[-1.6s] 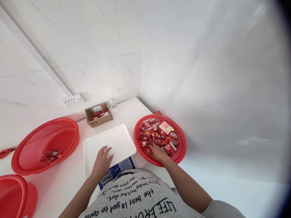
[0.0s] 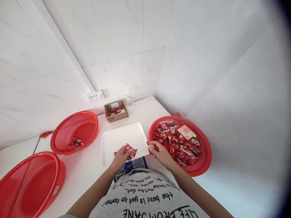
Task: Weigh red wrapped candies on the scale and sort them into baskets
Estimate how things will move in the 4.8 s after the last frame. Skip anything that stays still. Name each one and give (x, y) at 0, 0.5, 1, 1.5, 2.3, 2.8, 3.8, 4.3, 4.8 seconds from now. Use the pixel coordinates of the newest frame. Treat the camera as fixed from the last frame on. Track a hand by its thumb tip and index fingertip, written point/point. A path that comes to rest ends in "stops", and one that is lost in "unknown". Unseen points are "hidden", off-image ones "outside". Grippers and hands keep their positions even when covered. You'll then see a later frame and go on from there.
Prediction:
red candy packet: (130, 151) (128, 151) (128, 150) (128, 149) (121, 143) (117, 144) hidden hidden (117, 148)
red candy packet with round logo: (151, 147) (147, 151) (138, 153) (138, 153) (138, 143) (135, 148) (134, 149) (133, 152) hidden
small orange-red candy: hidden hidden (140, 146) (134, 134) (134, 134) (133, 136) (132, 139) (135, 141) (132, 143)
left hand: (133, 148)/(132, 151) (123, 149)/(124, 144) (123, 152)/(124, 147) (132, 159)/(131, 149) (139, 142)/(136, 132) (136, 147)/(135, 136) (135, 146)/(130, 135) (138, 153)/(138, 141) (133, 150)/(129, 139)
right hand: (150, 148)/(148, 143) (146, 153)/(142, 146) (140, 152)/(139, 137) (155, 153)/(153, 145) (156, 153)/(156, 148) stops

